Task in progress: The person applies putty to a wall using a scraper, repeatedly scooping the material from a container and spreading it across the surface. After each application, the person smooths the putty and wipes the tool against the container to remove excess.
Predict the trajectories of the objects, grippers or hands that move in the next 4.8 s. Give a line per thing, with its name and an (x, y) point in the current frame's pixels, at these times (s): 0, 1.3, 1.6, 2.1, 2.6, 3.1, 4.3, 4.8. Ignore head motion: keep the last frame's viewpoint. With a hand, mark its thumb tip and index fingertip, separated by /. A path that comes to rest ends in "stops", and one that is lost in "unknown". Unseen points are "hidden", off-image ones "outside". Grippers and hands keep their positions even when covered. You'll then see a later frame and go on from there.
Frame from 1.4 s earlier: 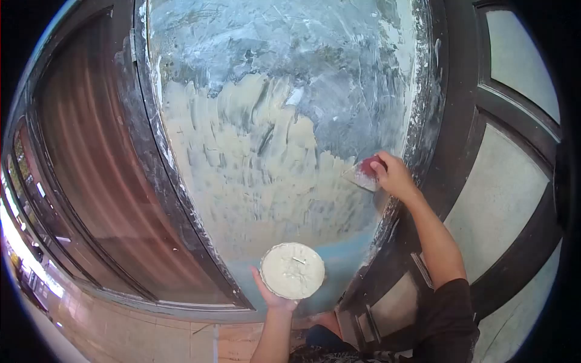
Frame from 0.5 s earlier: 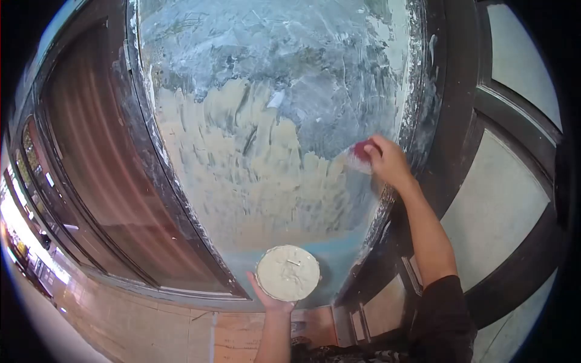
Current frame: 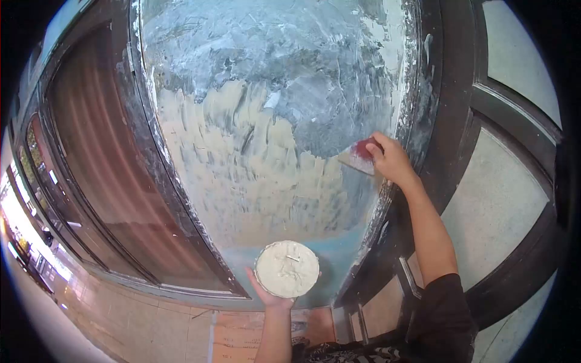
round container of putty: (287, 269) hidden (291, 267) (275, 266) (244, 281) (231, 287) (240, 279) (250, 274)
red putty scraper: (360, 155) (347, 158) (345, 155) (306, 242) (284, 269) (269, 283) (262, 268) (277, 259)
right hand: (368, 148)/(372, 145) (355, 147)/(358, 143) (352, 149)/(355, 146) (298, 227)/(296, 228) (283, 256)/(280, 256) (273, 270)/(269, 270) (273, 271)/(267, 264) (286, 273)/(272, 268)

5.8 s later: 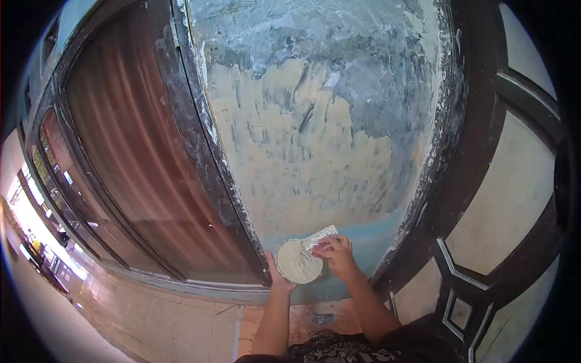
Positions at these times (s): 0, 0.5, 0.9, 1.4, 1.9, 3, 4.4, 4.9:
round container of putty: (299, 260) (299, 260) (300, 262) (301, 271) (273, 295) (231, 291) hidden (235, 277)
red putty scraper: (320, 240) (318, 243) (317, 241) (315, 246) (283, 245) (269, 240) (240, 258) (242, 252)
left hand: (264, 251)/(296, 242) (263, 252)/(296, 242) (264, 253)/(296, 244) (266, 266)/(295, 253) (240, 294)/(261, 280) (201, 294)/(219, 277) unknown
right hand: (328, 256)/(313, 253) (325, 259)/(312, 256) (322, 256)/(311, 254) (327, 254)/(315, 250) (294, 246)/(287, 242) (279, 239)/(276, 234) (257, 265)/(239, 262) (258, 260)/(244, 255)

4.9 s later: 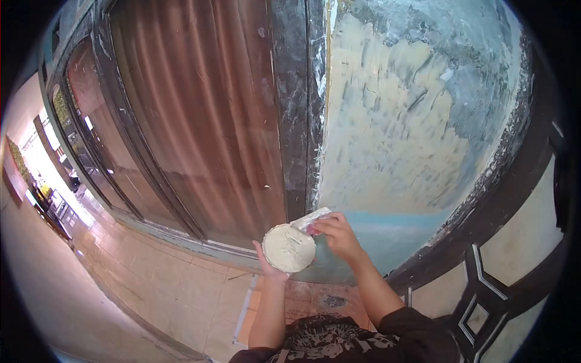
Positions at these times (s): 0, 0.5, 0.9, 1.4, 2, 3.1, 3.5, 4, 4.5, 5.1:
round container of putty: (289, 248) (286, 253) (283, 257) (282, 260) (280, 258) (286, 257) (286, 258) (286, 259) (283, 255) (284, 255)
red putty scraper: (310, 221) (339, 212) (338, 209) (337, 210) (336, 208) (303, 236) (301, 236) (321, 224) (346, 213) (346, 212)
left hand: (252, 242)/(280, 229) (250, 248)/(278, 234) (246, 254)/(275, 239) (247, 255)/(275, 243) (243, 254)/(276, 239) (250, 252)/(278, 238) unknown
right hand: (326, 232)/(314, 225) (348, 213)/(345, 208) (347, 210)/(344, 205) (348, 210)/(346, 205) (346, 210)/(343, 205) (317, 246)/(303, 244) (313, 249)/(301, 245) (336, 232)/(331, 225) (356, 215)/(354, 210) (356, 212)/(355, 208)

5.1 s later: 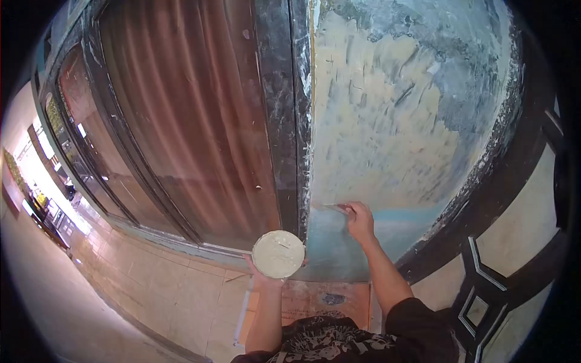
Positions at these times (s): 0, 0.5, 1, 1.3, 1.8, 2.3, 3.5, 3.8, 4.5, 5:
round container of putty: (278, 254) (277, 255) (275, 256) (277, 253) (283, 248) (287, 250) (289, 256) (288, 256) (290, 256) (292, 251)
red putty scraper: (338, 209) (335, 215) (333, 215) (332, 206) (307, 230) (306, 233) (344, 211) (344, 209) (346, 211) (337, 220)
left hand: (242, 256)/(272, 235) (241, 256)/(272, 236) (239, 257)/(268, 236) (238, 254)/(271, 233) (245, 244)/(280, 226) (250, 244)/(282, 229) (252, 253)/(285, 236) (253, 253)/(285, 235) (254, 251)/(286, 235) (256, 243)/(288, 228)
right hand: (348, 209)/(347, 205) (344, 214)/(342, 210) (344, 214)/(341, 209) (345, 207)/(339, 201) (324, 241)/(308, 240) (322, 244)/(307, 242) (353, 212)/(352, 208) (354, 210)/(352, 206) (356, 213)/(354, 208) (348, 224)/(343, 220)

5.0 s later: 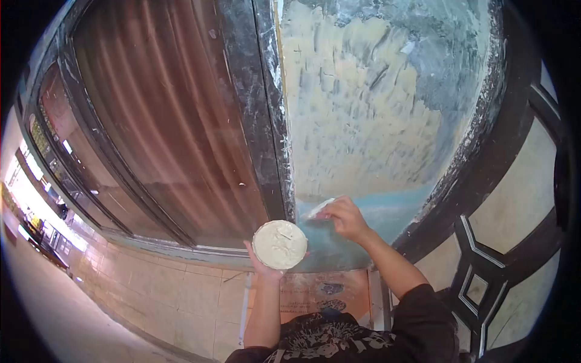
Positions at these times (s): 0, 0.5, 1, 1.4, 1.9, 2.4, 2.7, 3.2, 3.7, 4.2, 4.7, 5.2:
round container of putty: (280, 245) (285, 244) (285, 246) (287, 246) (292, 247) (299, 250) (287, 249) (281, 251) (279, 248) (279, 248) (280, 251) (288, 250)
red putty scraper: (321, 210) (305, 228) (313, 225) (317, 227) (318, 221) (311, 219) (330, 206) (333, 199) (330, 205) (329, 201) (337, 195) (313, 230)
left hand: (243, 241)/(274, 223) (247, 239)/(279, 224) (248, 241)/(279, 226) (249, 241)/(278, 226) (254, 240)/(285, 226) (262, 241)/(291, 229) (251, 245)/(278, 231) (244, 247)/(271, 231) (244, 245)/(269, 230) (242, 244)/(270, 228) (243, 249)/(273, 231) (250, 245)/(278, 230)
right hand: (333, 213)/(327, 209) (320, 240)/(308, 236) (325, 237)/(315, 232) (330, 235)/(321, 231) (331, 227)/(323, 223) (326, 224)/(318, 218) (344, 206)/(342, 201) (342, 201)/(340, 196) (341, 206)/(339, 202) (339, 203)/(337, 198) (349, 198)/(347, 194) (327, 241)/(315, 238)

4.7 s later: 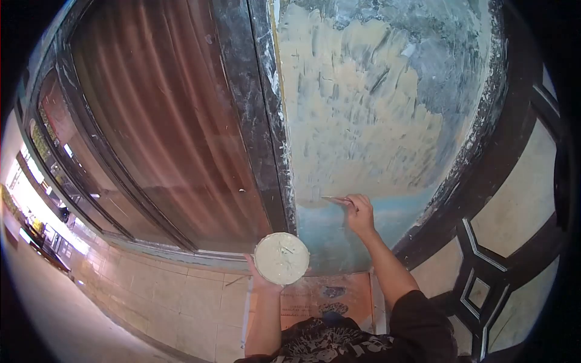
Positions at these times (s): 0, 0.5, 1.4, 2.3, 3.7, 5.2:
round container of putty: (281, 258) (288, 256) (297, 250) (304, 254) (281, 260) hidden
red putty scraper: (338, 201) (313, 236) (328, 227) (332, 212) (343, 204) (306, 236)
left hand: (244, 256)/(273, 238) (250, 252)/(278, 236) (260, 248)/(289, 231) (267, 251)/(297, 234) (244, 259)/(272, 239) unknown
right hand: (350, 204)/(347, 199) (327, 248)/(315, 245) (341, 243)/(331, 236) (343, 221)/(337, 215) (353, 208)/(351, 202) (319, 255)/(308, 250)

